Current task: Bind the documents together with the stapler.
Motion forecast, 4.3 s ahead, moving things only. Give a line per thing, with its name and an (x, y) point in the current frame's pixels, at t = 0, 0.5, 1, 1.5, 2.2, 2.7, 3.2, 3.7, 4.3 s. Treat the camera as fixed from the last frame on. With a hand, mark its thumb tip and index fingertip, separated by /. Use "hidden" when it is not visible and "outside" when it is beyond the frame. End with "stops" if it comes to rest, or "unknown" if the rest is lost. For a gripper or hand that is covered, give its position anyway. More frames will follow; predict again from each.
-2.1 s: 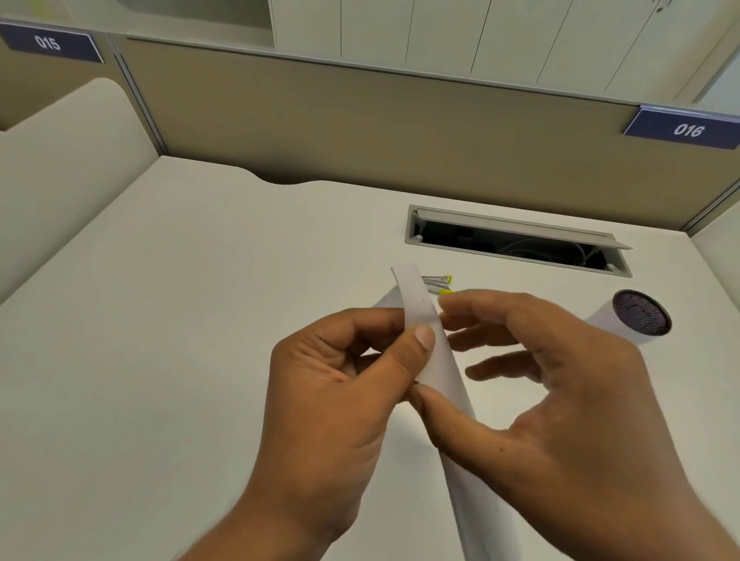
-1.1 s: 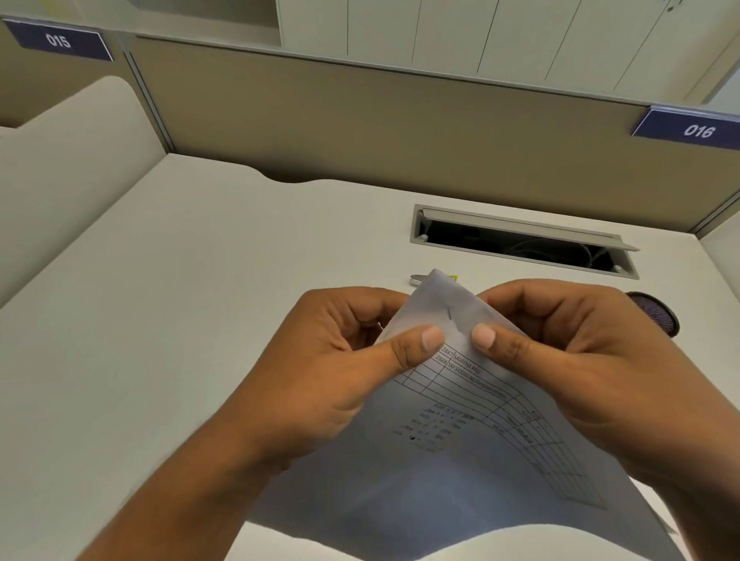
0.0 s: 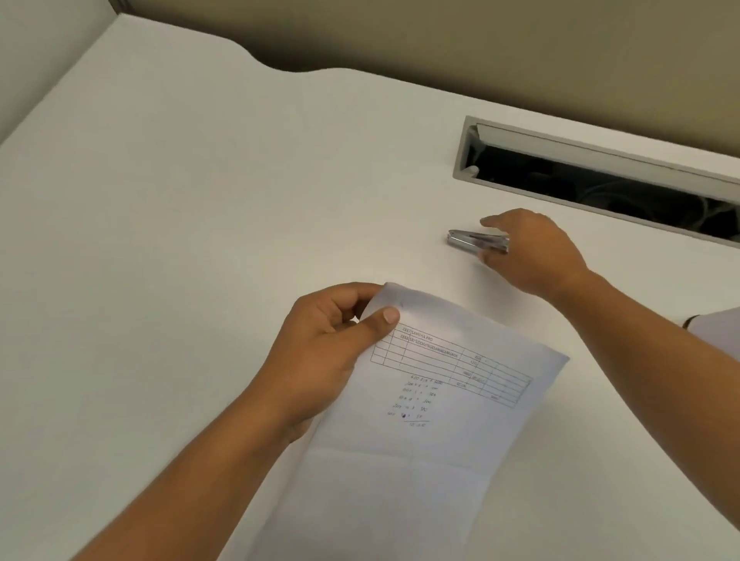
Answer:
white printed documents: (405, 445) (423, 445) outside outside hidden hidden hidden hidden outside
silver stapler with yellow tips: (486, 242) (509, 216) hidden hidden hidden hidden hidden hidden hidden
left hand: (390, 312)/(404, 303) (406, 298)/(424, 318) (466, 427)/(490, 413) outside unknown
right hand: (482, 248)/(484, 220) (513, 218)/(504, 215) unknown

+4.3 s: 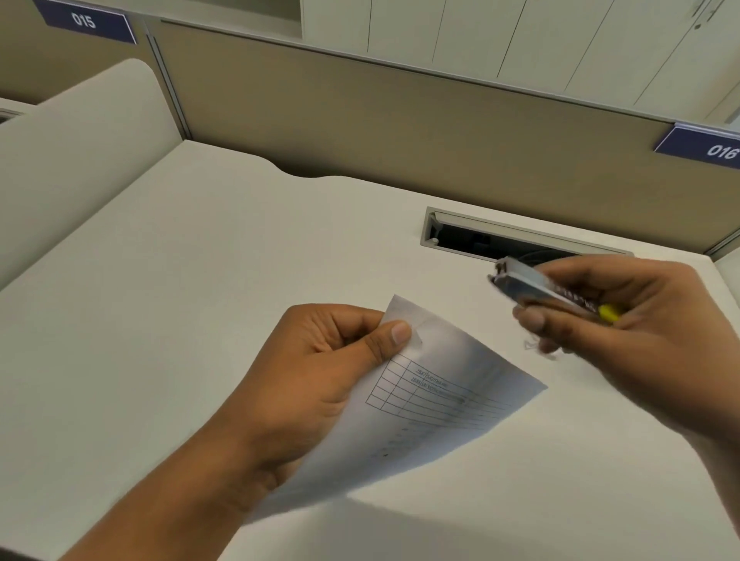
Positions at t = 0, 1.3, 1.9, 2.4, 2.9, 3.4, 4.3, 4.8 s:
white printed documents: (399, 422) (401, 362) (445, 434) (458, 451) (442, 508) (437, 467) (441, 396) (441, 379)
silver stapler with yellow tips: (553, 293) (465, 287) stops
left hand: (409, 332)/(418, 354) (430, 294)/(437, 315) (465, 355)/(486, 373) (486, 376)/(507, 395) (491, 369)/(501, 388) (484, 356)/(486, 373) (463, 311)/(466, 326) (470, 306)/(466, 317)
right hand: (519, 316)/(514, 289) (471, 290)/(468, 277) (471, 373)/(470, 380) (485, 384)/(498, 399) (485, 383)/(489, 381) (488, 372)/(493, 380) (579, 356)/(571, 362) (565, 340)/(561, 343)

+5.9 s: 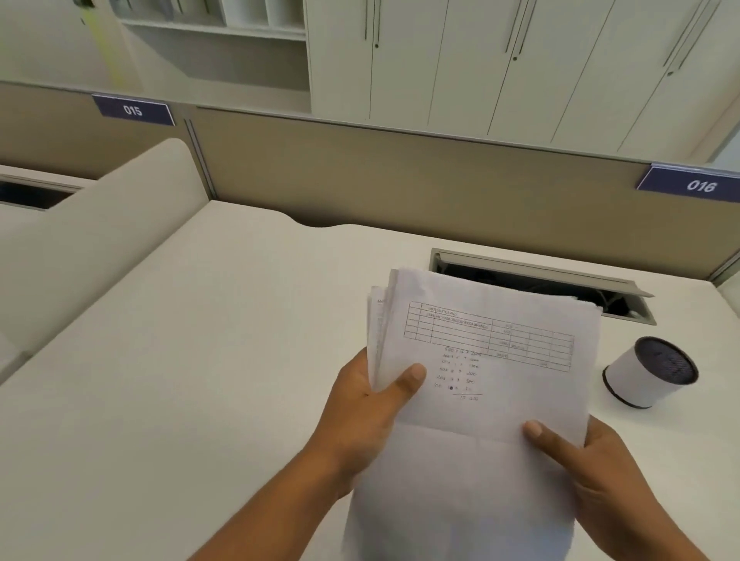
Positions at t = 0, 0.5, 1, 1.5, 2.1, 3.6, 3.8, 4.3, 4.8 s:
white printed documents: (474, 422) (480, 395) (485, 379) (463, 369) (417, 410) (413, 414) stops
silver stapler with yellow tips: (472, 321) (472, 321) (472, 321) (472, 321) (472, 321) (443, 305) (415, 309) (393, 333) (386, 339)
left hand: (421, 364)/(420, 343) (444, 300)/(452, 279) (432, 316)/(441, 294) (422, 341)/(429, 335) (377, 336)/(384, 331) (371, 342)/(370, 339) stops
right hand: (518, 427)/(513, 415) (542, 347)/(535, 320) (516, 366)/(536, 336) (505, 383)/(506, 358) (493, 334)/(495, 328) (431, 300)/(425, 286) (401, 324)/(399, 302) (383, 346)/(376, 327) (377, 351)/(375, 339)

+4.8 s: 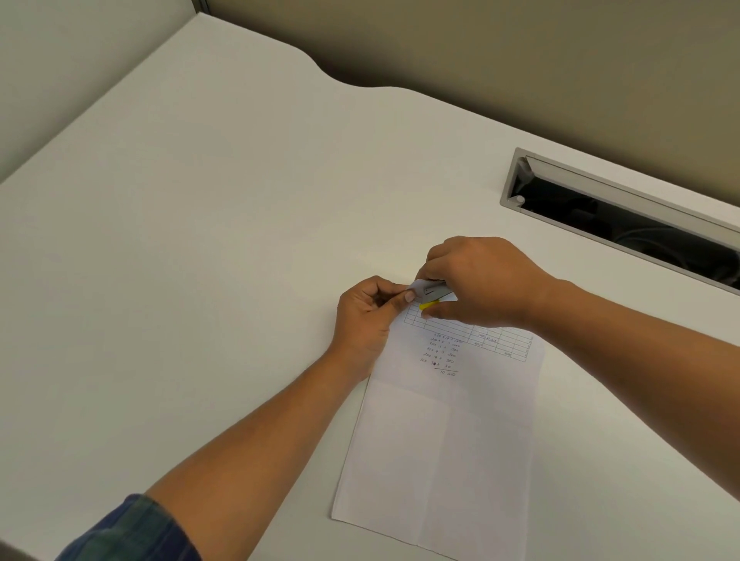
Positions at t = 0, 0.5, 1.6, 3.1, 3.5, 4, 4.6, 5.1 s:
white printed documents: (451, 411) (453, 409) (453, 395) outside outside (627, 539) (532, 516) (439, 410)
silver stapler with yellow tips: (435, 293) (432, 289) (531, 271) stops
right hand: (419, 309)/(417, 287) (418, 299)/(417, 289) (547, 294)/(544, 260) unknown

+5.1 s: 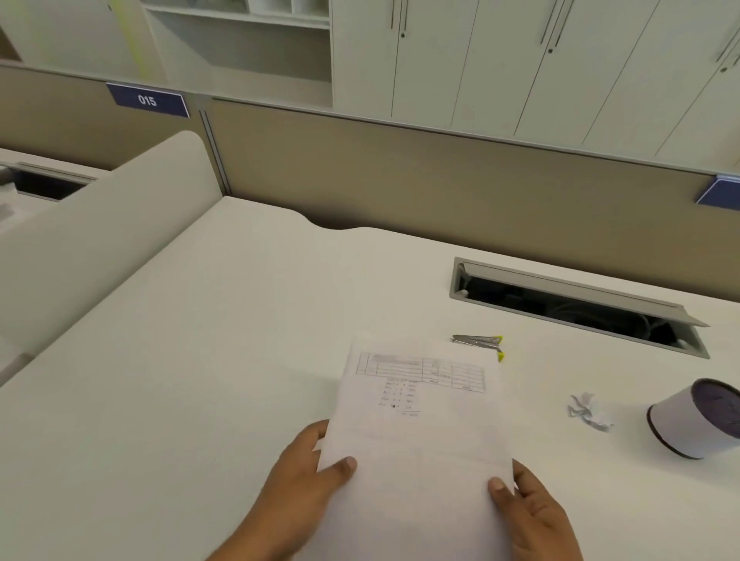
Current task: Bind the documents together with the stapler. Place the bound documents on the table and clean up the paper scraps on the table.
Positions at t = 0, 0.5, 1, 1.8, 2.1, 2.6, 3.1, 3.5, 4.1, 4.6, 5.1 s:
white printed documents: (416, 451) (380, 344) (385, 299) stops
bunch of white paper scraps: (591, 412) (591, 412) (591, 412) (591, 412) (591, 412) (591, 412) (582, 410) (603, 405) outside (721, 408) hidden
left hand: (352, 460)/(348, 430) (339, 308)/(324, 285) (352, 339)/(340, 315) (405, 426)/(389, 387) (443, 435)/(412, 391) (444, 435)/(412, 392) (441, 435)/(412, 400) (458, 449)/(424, 410) stops
right hand: (487, 490)/(478, 468) (431, 332)/(447, 307) (403, 370)/(412, 343) (447, 468)/(452, 428) (501, 486)/(501, 445) (597, 422)/(607, 392) (589, 413)/(588, 418) (604, 412)/(610, 421) outside outside/(731, 396) (641, 397)/(635, 389)

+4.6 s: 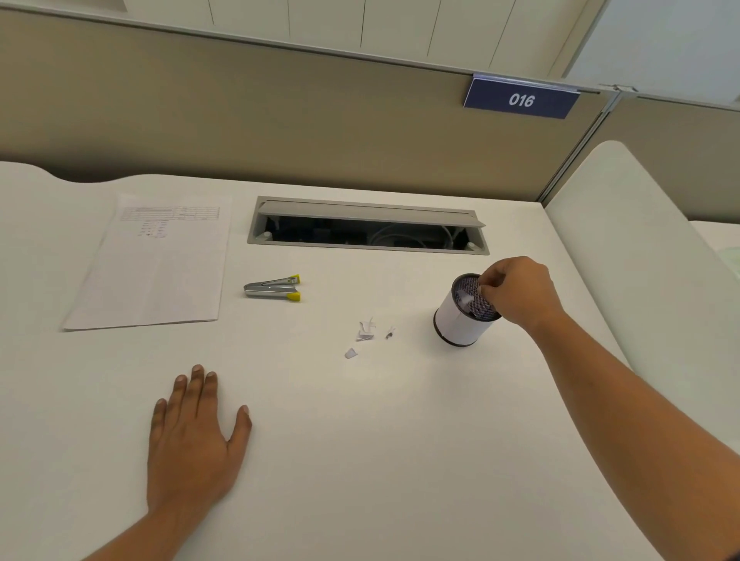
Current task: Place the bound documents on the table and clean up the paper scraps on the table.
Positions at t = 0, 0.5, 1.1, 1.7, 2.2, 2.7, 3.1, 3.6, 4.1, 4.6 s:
bunch of white paper scraps: (364, 333) (364, 333) (350, 345) (391, 307) (428, 287) (484, 299) hidden hidden hidden hidden
right hand: (487, 289)/(479, 286) (405, 307)/(402, 300) (354, 342)/(349, 346) (391, 309)/(386, 300) (425, 285)/(425, 288) (487, 278)/(475, 279) (459, 264)/(463, 275) (389, 336)/(391, 317) (389, 342)/(380, 344) (386, 345)/(396, 357)

